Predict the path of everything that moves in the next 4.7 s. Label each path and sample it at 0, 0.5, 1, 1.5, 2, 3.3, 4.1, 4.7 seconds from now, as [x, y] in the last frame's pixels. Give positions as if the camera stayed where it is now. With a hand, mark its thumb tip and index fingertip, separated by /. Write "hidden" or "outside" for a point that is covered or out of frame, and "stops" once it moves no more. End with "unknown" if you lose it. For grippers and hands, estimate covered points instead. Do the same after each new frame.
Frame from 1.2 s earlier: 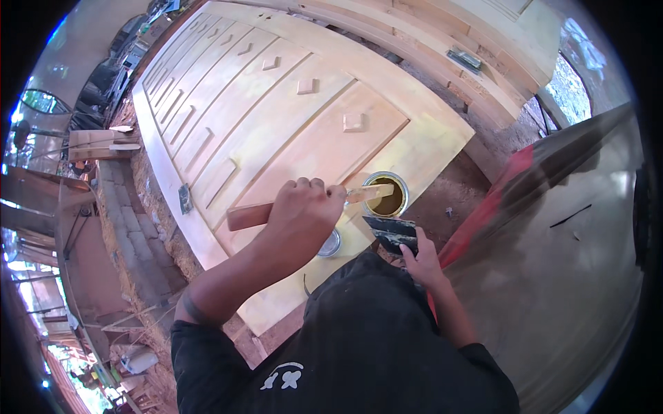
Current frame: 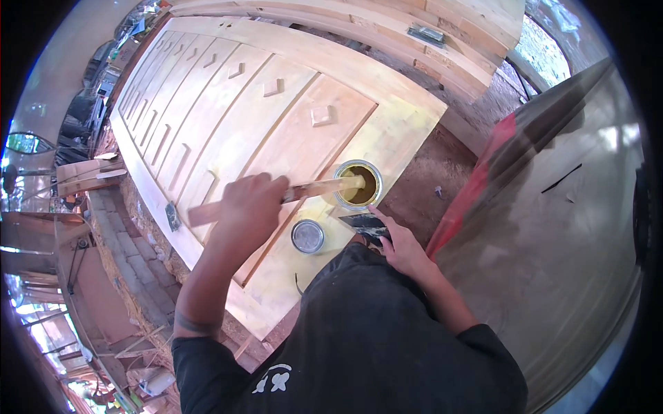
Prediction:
wooden stirring stick: [285, 196] [309, 220] [319, 232] [316, 239] [318, 243] [322, 247] [322, 245] [329, 225]
pair of metal putty scrapers: [369, 228] [404, 233] [412, 237] [409, 231] [415, 230] [423, 216] [416, 221] [412, 226]
left hand: [277, 206]/[279, 196] [277, 259]/[273, 243] [289, 265]/[286, 250] [294, 259]/[290, 255] [304, 261]/[301, 256] [310, 262]/[309, 254] stops
right hand: [385, 238]/[374, 207] [412, 245]/[413, 222] [420, 245]/[419, 220] [419, 238]/[417, 209] [422, 237]/[418, 209] [429, 225]/[426, 194] [424, 230]/[421, 201] [419, 235]/[418, 206]

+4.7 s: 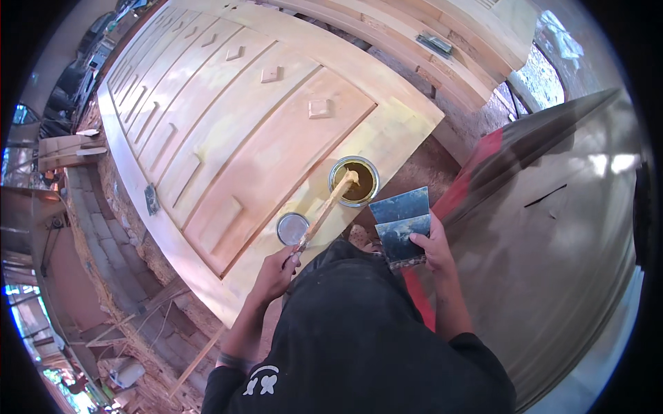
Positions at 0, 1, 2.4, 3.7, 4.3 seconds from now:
wooden stirring stick: [318, 220] [300, 211] [294, 231] [269, 214] [286, 225]
pair of metal putty scrapers: [403, 227] [386, 220] [385, 241] stops
left hand: [297, 259]/[299, 248] [276, 249]/[282, 240] [250, 245]/[260, 221] [212, 234]/[218, 211] [232, 237]/[239, 230]
right hand: [411, 235]/[410, 208] [402, 228]/[388, 194] [407, 249]/[369, 207] [403, 250]/[373, 206] [407, 253]/[367, 203]

